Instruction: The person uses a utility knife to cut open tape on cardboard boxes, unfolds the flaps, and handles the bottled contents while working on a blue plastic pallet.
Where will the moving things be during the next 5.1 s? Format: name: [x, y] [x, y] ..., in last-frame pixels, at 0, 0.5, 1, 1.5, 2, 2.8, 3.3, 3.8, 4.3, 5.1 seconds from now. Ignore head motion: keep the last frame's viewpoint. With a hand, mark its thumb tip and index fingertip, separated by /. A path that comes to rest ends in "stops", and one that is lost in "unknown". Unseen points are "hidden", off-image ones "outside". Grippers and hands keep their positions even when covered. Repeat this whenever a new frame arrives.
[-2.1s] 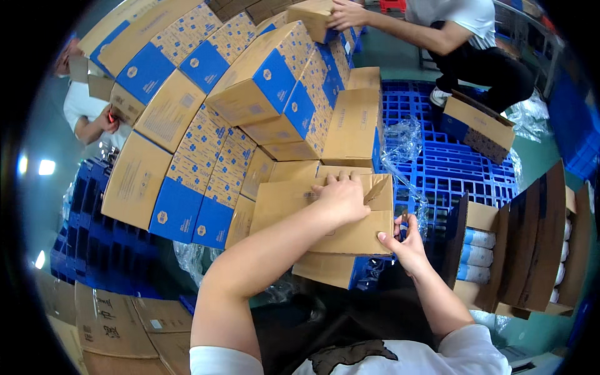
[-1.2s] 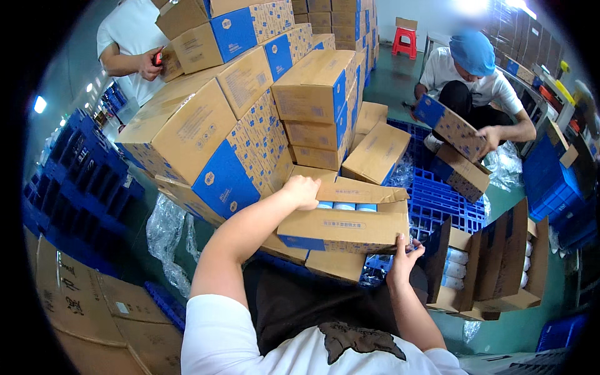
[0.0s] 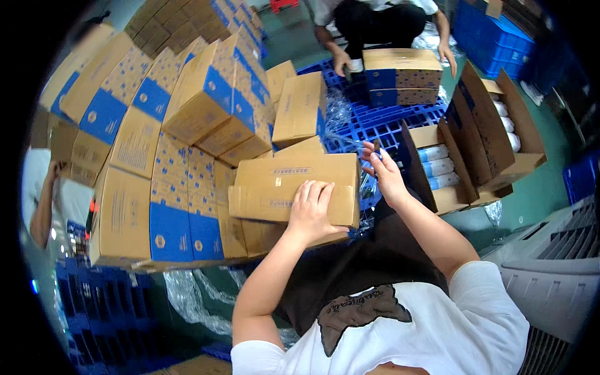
blue utility knife: [378, 155] [365, 187] [367, 225] [343, 144] [379, 189] [491, 190] [478, 202] [356, 182] [349, 175] [339, 164]
tan and blue cardboard box: [296, 190] [298, 189] [296, 190] [297, 190] [308, 207] [440, 150] [438, 157] [433, 156] stops
tan and blue cardboard box: [305, 148] [305, 148] [305, 148] [305, 148] [305, 148] [305, 148] [305, 148] [305, 148] [300, 198] [306, 226]
left hand: [344, 230]/[332, 187] [348, 228]/[331, 185] [350, 224]/[327, 184] [341, 234]/[323, 222] [301, 247]/[326, 235] [417, 157]/[433, 152] [418, 175]/[410, 171] [316, 237]/[295, 223] [311, 243]/[318, 237] [311, 269]/[326, 259]
right hand: [371, 159]/[364, 149] [364, 174]/[362, 184] [361, 212]/[365, 221] [337, 154]/[345, 139] [363, 188]/[372, 192] [487, 179]/[491, 174] [476, 194]/[476, 195] [356, 179]/[351, 176] [307, 149]/[303, 144] [338, 167]/[335, 163]

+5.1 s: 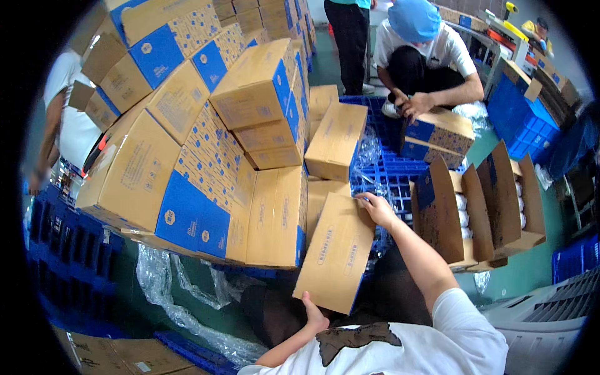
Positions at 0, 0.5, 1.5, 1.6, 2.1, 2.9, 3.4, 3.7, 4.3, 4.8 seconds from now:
blue utility knife: [363, 200] [352, 197] [348, 202] [351, 203] [352, 205] [353, 209] [343, 222] [382, 221] [368, 222] [371, 226]
tan and blue cardboard box: [336, 251] [337, 260] [333, 262] [332, 260] [330, 259] [333, 258] [329, 261] [339, 256] [323, 249] [330, 244]
left hand: [303, 292]/[319, 286] [318, 248]/[311, 230] [319, 209]/[324, 201] [319, 209]/[324, 200] [330, 213]/[337, 204] [336, 201]/[340, 202] [333, 200]/[335, 202] [350, 210]/[344, 205] [335, 200]/[330, 200] [316, 190]/[318, 177]
right hand: [362, 202]/[358, 197] [349, 194]/[353, 199] [340, 206]/[344, 206] [345, 208]/[349, 208] [354, 204]/[357, 208] [351, 209]/[352, 210] [347, 214]/[349, 214] [374, 220]/[373, 224] [357, 222]/[376, 223] [350, 232]/[372, 221]

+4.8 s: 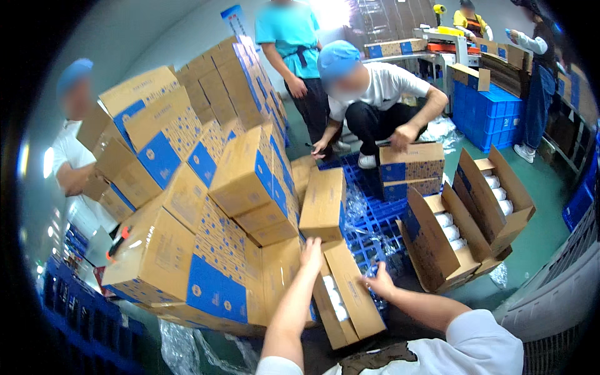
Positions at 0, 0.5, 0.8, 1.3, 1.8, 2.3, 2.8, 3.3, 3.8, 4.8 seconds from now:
blue utility knife: [376, 269] [376, 284] [383, 285] [365, 331] [364, 330] [340, 280] [378, 251] [471, 140] [477, 185] [497, 197]
tan and blue cardboard box: [343, 294] [341, 292] [341, 287] [341, 288] [342, 288] [335, 283] [338, 277] [451, 193] [438, 223] [471, 218]
left hand: [319, 251]/[319, 240] [343, 285]/[362, 272] [346, 275]/[362, 268] [342, 274]/[362, 266] [344, 268]/[359, 265] [315, 280]/[303, 270] [304, 274]/[305, 276] [408, 191]/[410, 193] [405, 212]/[405, 219] [442, 293]/[444, 290]
right hand: [358, 279]/[376, 265] [359, 298]/[376, 279] [379, 296]/[380, 288] [369, 337]/[369, 329] [366, 335]/[367, 327] [346, 296]/[354, 279] [373, 265]/[375, 257] [474, 154]/[471, 140] [475, 198]/[476, 191] [492, 202]/[497, 190]

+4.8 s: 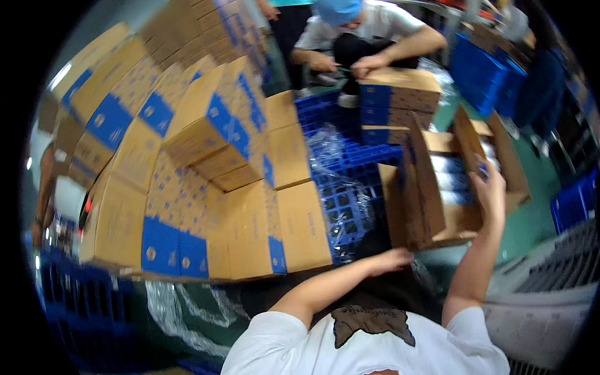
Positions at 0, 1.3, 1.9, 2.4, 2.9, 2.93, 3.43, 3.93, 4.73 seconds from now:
blue utility knife: [482, 170] [312, 189] [312, 187] [378, 200] [375, 200] [374, 199] [372, 205] stops
tan and blue cardboard box: [303, 226] [311, 229] [312, 230] [335, 224] [326, 225] stops
left hand: [407, 258]/[410, 254] [309, 265]/[303, 267] [315, 264]/[308, 267] [322, 250]/[296, 235] [329, 250]/[305, 224] [332, 252]/[310, 223] [331, 252]/[314, 225] stops
right hand: [474, 173]/[482, 162] [312, 191]/[310, 189] [316, 188]/[315, 185] [380, 204]/[382, 204] [372, 202]/[373, 206] [372, 200]/[373, 204] [371, 204]/[372, 207] [371, 203]/[371, 207] [375, 208]/[374, 207]

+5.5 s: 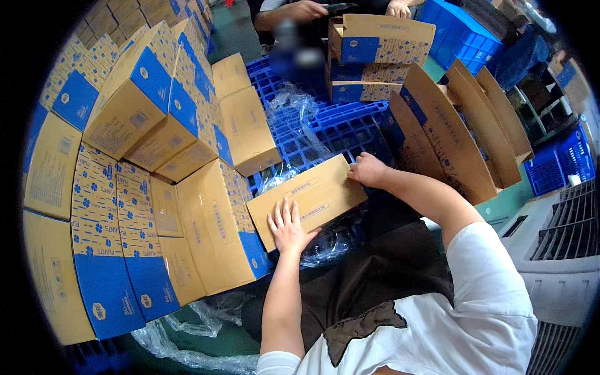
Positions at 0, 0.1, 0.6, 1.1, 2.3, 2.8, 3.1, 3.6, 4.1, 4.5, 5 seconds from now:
blue utility knife: [353, 166] [354, 162] [355, 174] [353, 177] [334, 153] [384, 133] [339, 156] [332, 152] [329, 147] [307, 149] [337, 135]
left hand: [318, 230]/[293, 202] [317, 231]/[294, 202] [316, 232]/[289, 204] [305, 223]/[268, 201] [338, 192]/[319, 161] [339, 179]/[326, 154] [316, 166]/[324, 150] [311, 172]/[312, 153] [292, 215]/[270, 221] [304, 188]/[299, 171] [324, 200]/[321, 187]
right hand: [358, 176]/[356, 175] [358, 174]/[357, 174] [347, 192]/[355, 181] [345, 181]/[347, 178] [331, 156]/[331, 148] [389, 130]/[384, 128] [340, 162]/[337, 152] [334, 159]/[334, 152] [330, 155]/[330, 150] [309, 154]/[308, 147] [323, 138]/[328, 136]

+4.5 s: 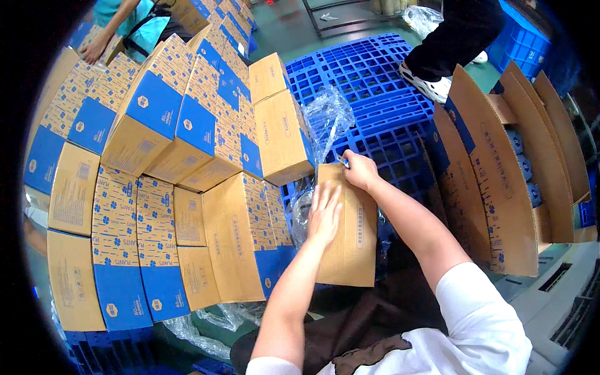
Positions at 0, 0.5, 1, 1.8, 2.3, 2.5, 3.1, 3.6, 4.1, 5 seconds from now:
blue utility knife: [344, 162] [376, 149] [377, 156] [371, 274] [341, 283] [362, 249] [402, 197] [428, 198] [290, 209] [274, 172]
tan and blue cardboard box: [345, 225] [346, 225] [343, 224] [358, 202] [359, 201] [345, 203] [352, 199] [383, 203] stops
tan and blue cardboard box: [242, 236] [242, 236] [242, 236] [242, 236] [242, 236] [242, 236] [242, 236] [242, 236] [242, 236] [254, 234]
left hand: [335, 206]/[332, 188] [357, 221]/[355, 206] [332, 254]/[337, 253] [325, 232]/[353, 224] [326, 232]/[348, 218] [316, 211]/[324, 201] [318, 202]/[322, 193] [351, 206]/[353, 195] [255, 264]/[235, 240] [298, 288]/[302, 269]
right hand: [345, 168]/[345, 160] [360, 152]/[366, 150] [371, 169]/[377, 147] [367, 264]/[365, 268] [334, 277]/[332, 284] [350, 253]/[357, 243] [392, 209]/[394, 191] [433, 212]/[434, 204] [279, 213]/[274, 206] [266, 180]/[266, 170]

